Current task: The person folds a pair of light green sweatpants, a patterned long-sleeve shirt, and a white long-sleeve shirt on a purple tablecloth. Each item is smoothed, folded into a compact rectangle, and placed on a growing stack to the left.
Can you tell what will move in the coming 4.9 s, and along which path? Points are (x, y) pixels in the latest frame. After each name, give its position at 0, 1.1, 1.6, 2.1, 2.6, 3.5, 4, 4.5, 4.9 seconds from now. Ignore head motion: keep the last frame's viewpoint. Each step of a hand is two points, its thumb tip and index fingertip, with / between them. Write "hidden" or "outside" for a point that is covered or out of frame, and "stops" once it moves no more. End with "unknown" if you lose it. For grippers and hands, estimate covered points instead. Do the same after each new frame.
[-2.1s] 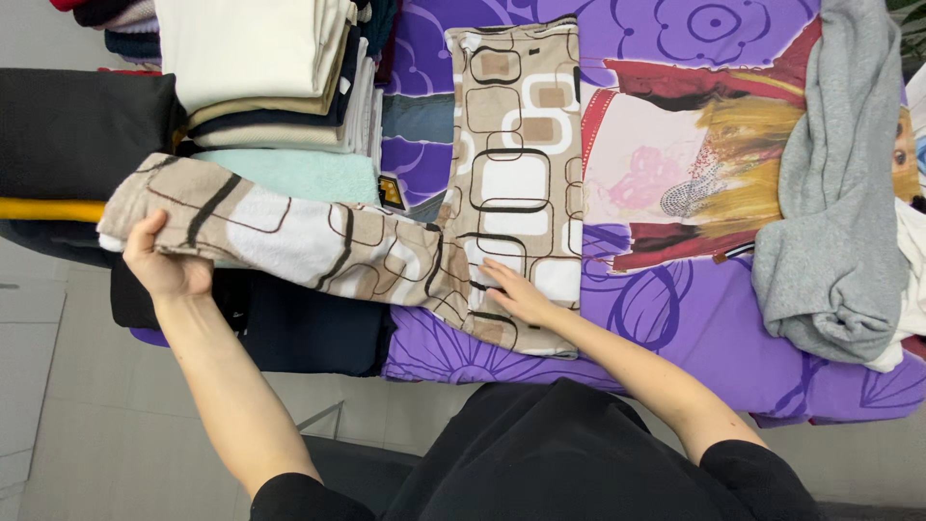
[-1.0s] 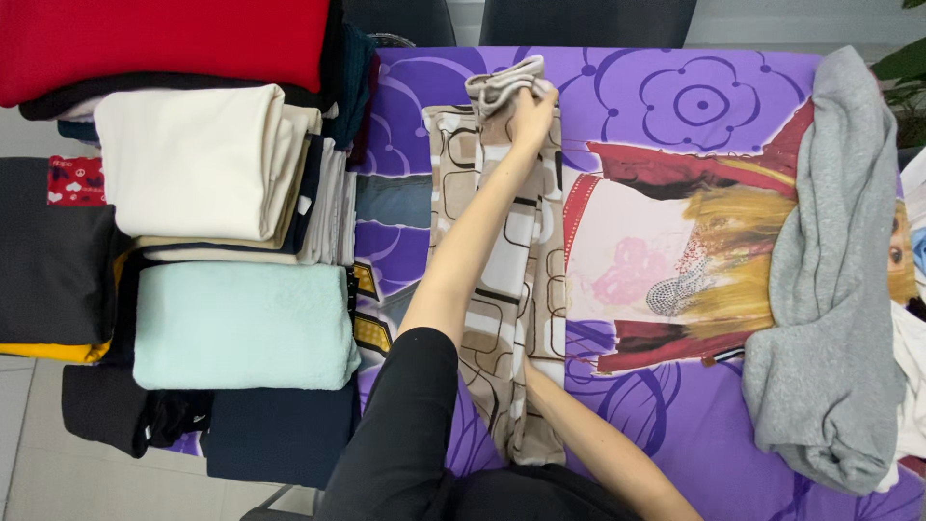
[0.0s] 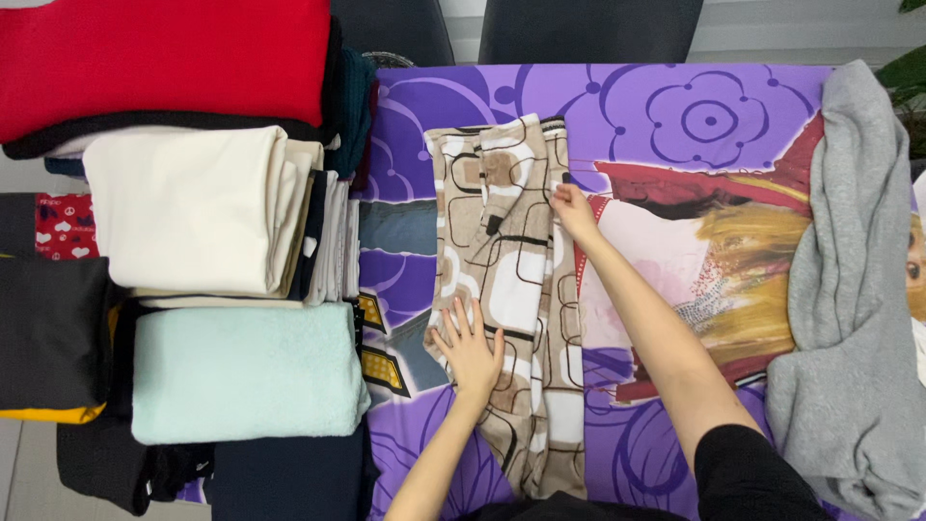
beige patterned long-sleeve shirt: (509, 297) (505, 287) (505, 285) (505, 294) (504, 289) (508, 315) (501, 325) (499, 285) (498, 290)
left hand: (502, 335)/(476, 304) (525, 334)/(510, 293) (532, 338)/(514, 294) (529, 340)/(512, 298) (475, 406)/(504, 378) (473, 440)/(508, 415) (491, 433)/(499, 414) (484, 329)/(461, 341) (473, 371)/(465, 345)
right hand: (546, 198)/(553, 182) (505, 245)/(505, 220) (491, 166)/(506, 133) (508, 248)/(514, 216) (571, 378)/(540, 349) (576, 434)/(540, 421) (544, 432)/(532, 414) (517, 363)/(529, 348) (542, 392)/(567, 352)

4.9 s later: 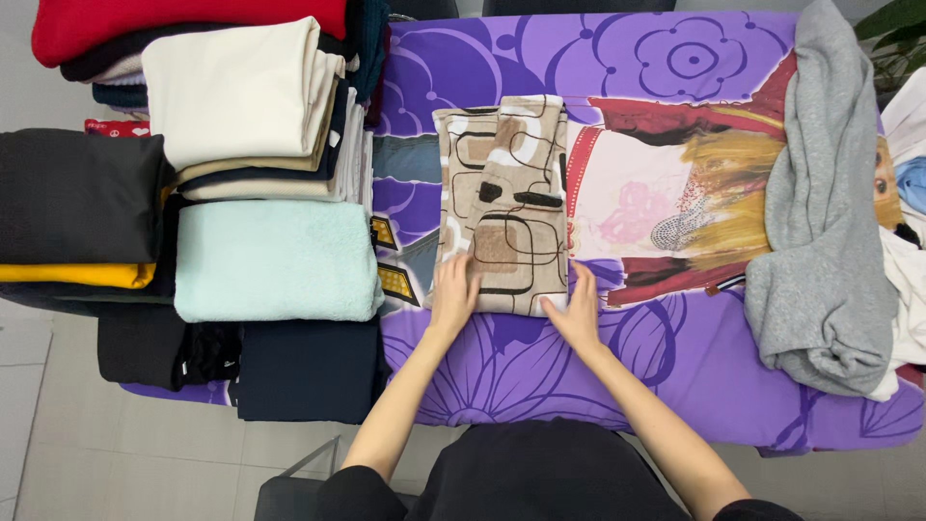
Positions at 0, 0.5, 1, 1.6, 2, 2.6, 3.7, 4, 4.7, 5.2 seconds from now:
beige patterned long-sleeve shirt: (502, 210) (507, 204) (527, 278) (525, 281) (526, 281) (530, 279) (535, 284) (531, 242) (523, 244) (521, 255)
left hand: (479, 283)/(472, 259) (485, 291)/(496, 267) (495, 385)/(516, 350) (554, 338)/(547, 292) (534, 343)/(532, 309) (464, 357)/(510, 339) (486, 303)/(493, 296) (507, 261)/(496, 257) (504, 266)/(483, 260) (464, 264)/(451, 271)
right hand: (543, 307)/(566, 269) (562, 294)/(544, 271) (593, 384)/(571, 359) (534, 300)/(537, 266) (565, 300)/(557, 271) (602, 324)/(571, 290) (583, 323)/(573, 310) (566, 257)/(571, 259) (559, 238)/(573, 238) (580, 252)/(584, 266)

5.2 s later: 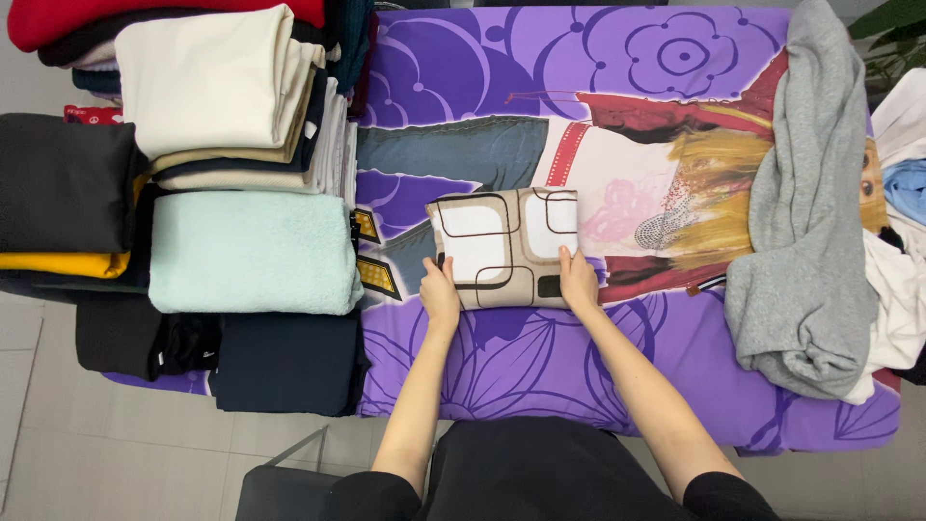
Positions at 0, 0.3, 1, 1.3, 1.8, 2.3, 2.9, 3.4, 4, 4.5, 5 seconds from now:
beige patterned long-sleeve shirt: (506, 249) (508, 247) (504, 252) (506, 252) (513, 243) (396, 257) (252, 258) (259, 246) (256, 265) (257, 260) (254, 251)
left hand: (449, 258)/(436, 265) (457, 249)/(449, 223) (518, 232)/(494, 204) (499, 236)/(451, 221) (495, 228)/(458, 234) (339, 234)/(326, 243) (181, 229)/(189, 255) (182, 223)/(179, 240) (274, 215)/(230, 194) (274, 209)/(205, 197) (462, 263)/(455, 238)
right hand: (565, 247)/(570, 261) (554, 239)/(567, 212) (523, 226)/(536, 196) (533, 227)/(560, 201) (542, 219)/(576, 224) (453, 260)/(465, 230) (291, 261)/(323, 236) (290, 239)/(323, 226) (286, 250)/(316, 238) (354, 241)/(367, 230) (634, 246)/(641, 228)

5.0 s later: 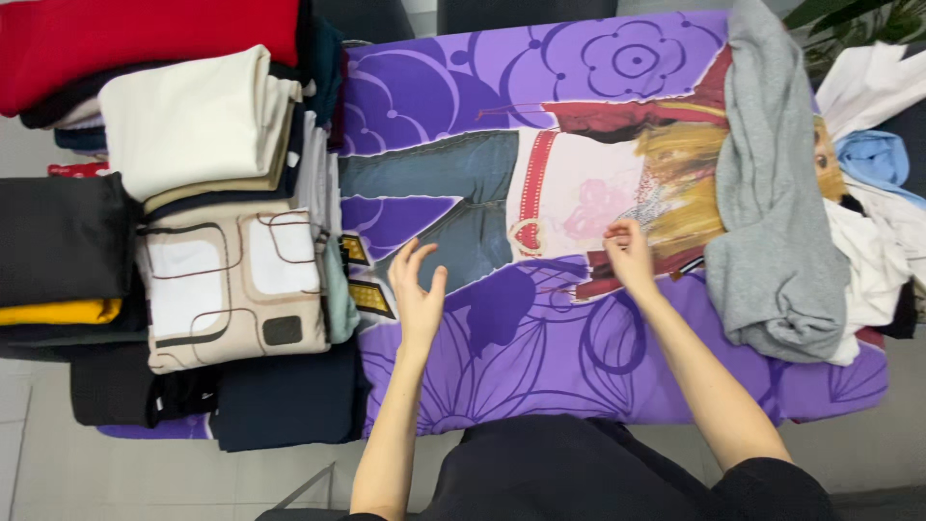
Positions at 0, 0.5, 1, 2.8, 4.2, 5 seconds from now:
bundle of white, blue and tan clothes: (872, 210) (902, 215) (881, 205) hidden (694, 237) (704, 249)
left hand: (442, 274)/(433, 251) (556, 272)/(556, 255) (550, 285)/(550, 272) (577, 266)/(583, 254) (596, 245)/(600, 236) (599, 248)/(606, 239)
right hand: (605, 241)/(609, 224) (842, 263)/(914, 228) (846, 274)/outside unknown

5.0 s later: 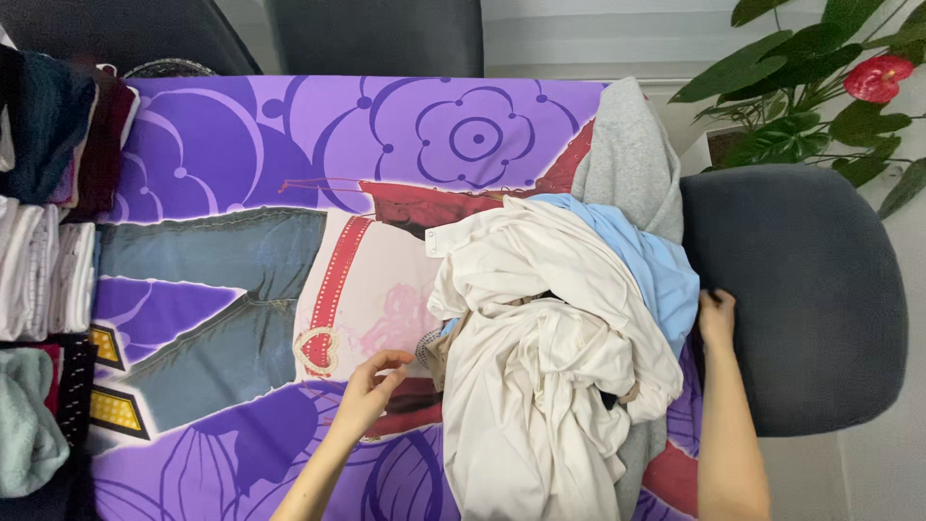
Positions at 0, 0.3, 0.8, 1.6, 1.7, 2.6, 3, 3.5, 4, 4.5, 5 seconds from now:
bundle of white, blue and tan clothes: (557, 340) (557, 340) (557, 340) (557, 340) (557, 340) (544, 431) outside stops
white long-sleeve bodysuit: (557, 260) (563, 253) (567, 245) (346, 455) (250, 502) (323, 372) (303, 398) (300, 400) (320, 408) (302, 410) (262, 328)
left hand: (401, 377)/(413, 364) (396, 388)/(406, 374) (366, 411)/(379, 399) (226, 493)/(230, 452) outside/(186, 437) (231, 409)/(233, 385) (202, 451)/(201, 395) (157, 444)/(157, 401) (260, 481)/(249, 469) (163, 497)/(187, 474) outside
right hand: (702, 295)/(707, 292) (668, 286)/(680, 286) (654, 304)/(659, 303) outside outside (548, 397)/(547, 378) (448, 398)/(448, 377) (290, 437)/(302, 421) (296, 447)/(310, 420) (350, 393)/(343, 372) (352, 313)/(358, 310)

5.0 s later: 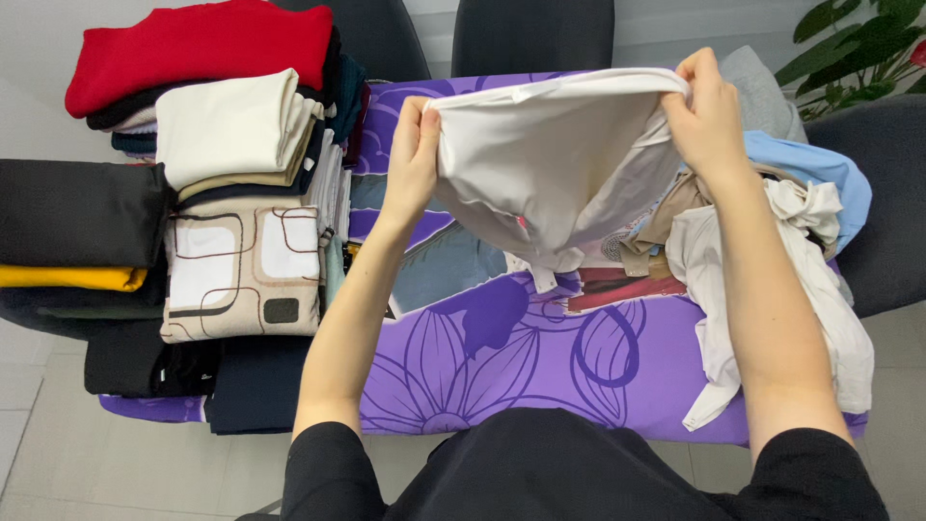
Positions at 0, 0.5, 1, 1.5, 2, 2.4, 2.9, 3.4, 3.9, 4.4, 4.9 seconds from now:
white long-sleeve bodysuit: (550, 166) (524, 185) (578, 138) (545, 155) (556, 141) (547, 148) (535, 145) (550, 44) (519, 223) (520, 255) (521, 273)
left hand: (432, 113)/(442, 124) (371, 145)/(381, 143) (300, 22)/(305, 33) (339, 41)/(340, 51) (340, 63)/(334, 70) (332, 66)/(325, 74) (368, 39)/(367, 60) (356, 60)/(367, 57) (437, 314)/(438, 312) (428, 358)/(434, 364) (431, 355)/(442, 351)
right hand: (674, 91)/(675, 92) (732, 122)/(694, 103) (900, 18)/(902, 35) (778, 28)/(779, 17) (775, 37)/(790, 22) (783, 37)/(796, 26) (702, 19)/outside (774, 38)/(786, 33) (627, 296)/(622, 294) (631, 357)/(629, 360) (637, 338)/(626, 334)

